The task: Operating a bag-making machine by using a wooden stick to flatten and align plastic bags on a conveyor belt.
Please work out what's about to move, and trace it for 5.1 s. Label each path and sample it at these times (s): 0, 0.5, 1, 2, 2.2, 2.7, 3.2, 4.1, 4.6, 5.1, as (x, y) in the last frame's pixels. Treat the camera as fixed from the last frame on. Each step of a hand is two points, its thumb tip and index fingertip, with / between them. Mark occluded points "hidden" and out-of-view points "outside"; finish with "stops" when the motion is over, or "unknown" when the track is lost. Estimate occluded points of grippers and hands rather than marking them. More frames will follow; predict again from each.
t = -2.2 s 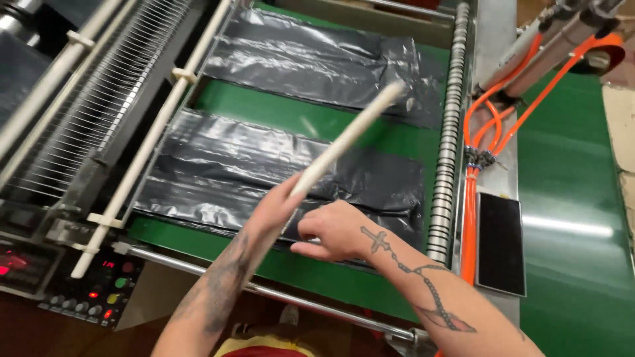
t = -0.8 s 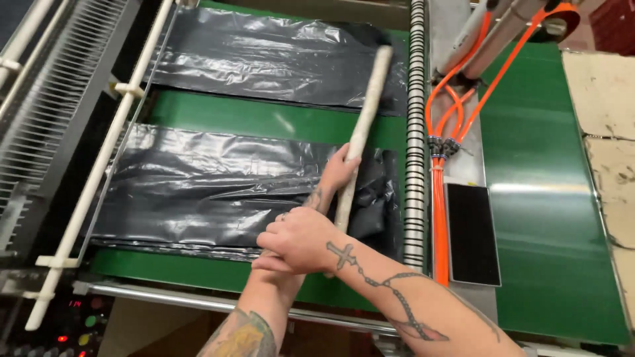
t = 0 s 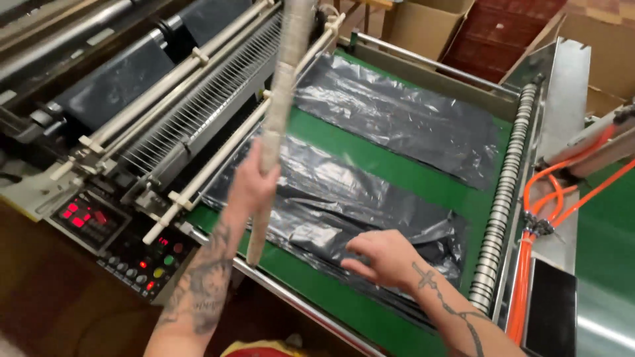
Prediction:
long pale tape-wrapped wooden stick: (277, 124) (315, 160) (419, 209) (247, 151) (326, 160) (397, 198) (246, 198) (244, 195) (246, 198) (246, 200)
left hand: (277, 168)/(262, 138) (327, 164)/(316, 151) (425, 198)/(426, 208) (253, 177)/(238, 159) (335, 169)/(324, 155) (403, 194)/(404, 190) (250, 233)/(237, 214) stops
right hand: (344, 264)/(352, 257) (339, 267)/(346, 247) (350, 254)/(363, 246) (351, 261)/(355, 242) (345, 256)/(357, 239) (370, 269)/(380, 262) (369, 275)/(375, 264) (360, 269)/(365, 257) (362, 266)/(369, 257) (362, 264)/(367, 254)

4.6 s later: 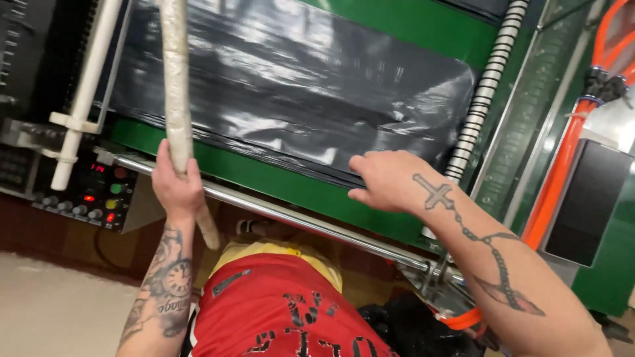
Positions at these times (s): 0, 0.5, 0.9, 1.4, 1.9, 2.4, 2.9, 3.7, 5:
long pale tape-wrapped wooden stick: (178, 114) (178, 117) (183, 109) (208, 9) (426, 66) (243, 107) (235, 113) (191, 5) (139, 58)
left hand: (194, 160)/(167, 139) (194, 161)/(167, 141) (197, 162)/(170, 140) (223, 15)/outside (433, 62)/(426, 52) (231, 173)/(218, 146) (227, 169)/(214, 143) (213, 37)/(186, 10) (162, 121)/(131, 93)
right hand: (353, 194)/(361, 176) (352, 193)/(357, 173) (353, 193)/(357, 173) (325, 180)/(329, 158) (348, 186)/(350, 175) (357, 194)/(360, 174) (352, 198)/(353, 177) (338, 194)/(341, 164) (353, 196)/(353, 170)

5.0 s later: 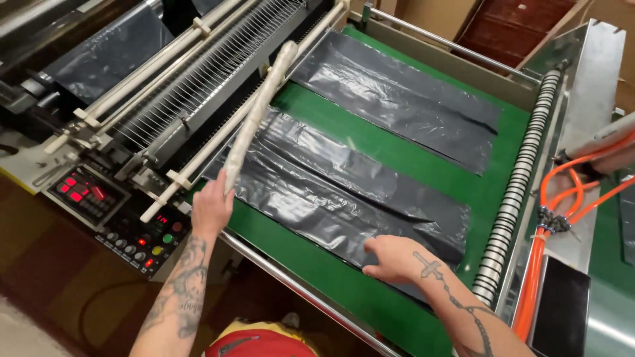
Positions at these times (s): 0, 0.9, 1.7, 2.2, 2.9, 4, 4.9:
long pale tape-wrapped wooden stick: (241, 149) (411, 194) (252, 150) (375, 172) (294, 185) (440, 192) (249, 150)
left hand: (236, 189)/(226, 167) (417, 194)/(415, 187) (246, 193)/(236, 175) (382, 179)/(372, 164) (274, 225)/(273, 203) (442, 194)/(438, 184) (245, 201)/(235, 181)
right hand: (365, 268)/(368, 251) (356, 267)/(360, 254) (370, 266)/(372, 263) (367, 258)/(371, 245) (369, 283)/(378, 282) (380, 299)/(387, 299) (369, 284)/(371, 274)

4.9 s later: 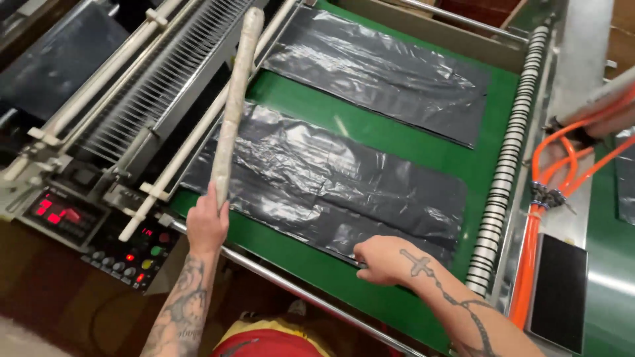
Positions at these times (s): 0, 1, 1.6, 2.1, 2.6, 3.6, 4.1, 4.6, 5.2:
long pale tape-wrapped wooden stick: (225, 149) (404, 177) (216, 156) (240, 131) (417, 195) (203, 129) (410, 189) (281, 185) (213, 143)
left hand: (228, 202)/(214, 183) (412, 172)/(408, 162) (224, 209)/(206, 191) (252, 152)/(238, 137) (414, 191)/(412, 192) (218, 171)/(197, 153) (407, 188)/(407, 176) (264, 223)/(260, 197) (219, 180)/(203, 158)
right hand: (360, 274)/(362, 263) (354, 260)/(361, 248) (353, 269)/(362, 253) (332, 261)/(336, 236) (352, 243)/(364, 227) (339, 260)/(352, 235) (329, 255)/(340, 222) (332, 262)/(337, 226) (330, 263)/(330, 233)

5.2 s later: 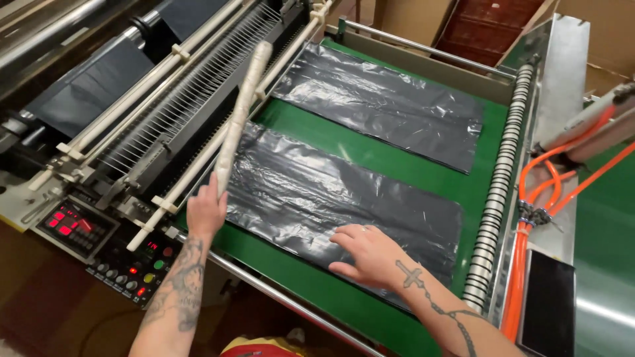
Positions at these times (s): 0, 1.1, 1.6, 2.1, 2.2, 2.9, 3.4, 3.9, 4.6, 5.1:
long pale tape-wrapped wooden stick: (226, 159) (243, 181) (222, 171) (355, 180) (398, 194) (261, 197) (211, 158) (246, 159) (233, 160) (232, 166)
left hand: (229, 193)/(216, 172) (250, 214)/(236, 191) (221, 216)/(207, 195) (354, 182)/(349, 169) (388, 205)/(389, 197) (245, 252)/(239, 225) (220, 197)/(202, 177) (245, 202)/(233, 180) (231, 220)/(214, 200) (231, 219)/(214, 200)
right hand: (330, 267)/(331, 240) (334, 259)/(341, 241) (339, 265)/(342, 245) (332, 256)/(340, 236) (329, 256)/(342, 243) (336, 276)/(339, 253) (333, 275)/(336, 247) (336, 281)/(348, 258) (338, 287)/(350, 269) (338, 287)/(350, 270)

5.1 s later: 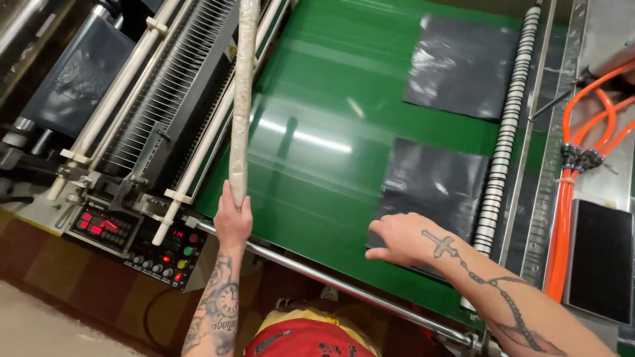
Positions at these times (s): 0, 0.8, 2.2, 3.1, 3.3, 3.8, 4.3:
long pale tape-wrapped wooden stick: (239, 144) (321, 128) (241, 160) (343, 138) (417, 155) (295, 166) (217, 154)
left hand: (248, 199)/(228, 182) (333, 130)/(317, 115) (241, 202)/(228, 184) (345, 145)/(337, 133) (417, 159)/(418, 152) (282, 213)/(274, 190) (227, 196)/(207, 179)
right hand: (366, 255)/(377, 235) (349, 241)/(349, 212) (370, 255)/(377, 237) (376, 261)/(383, 251) (392, 269)/(401, 270) (376, 263)/(384, 252) (372, 269)/(377, 251)

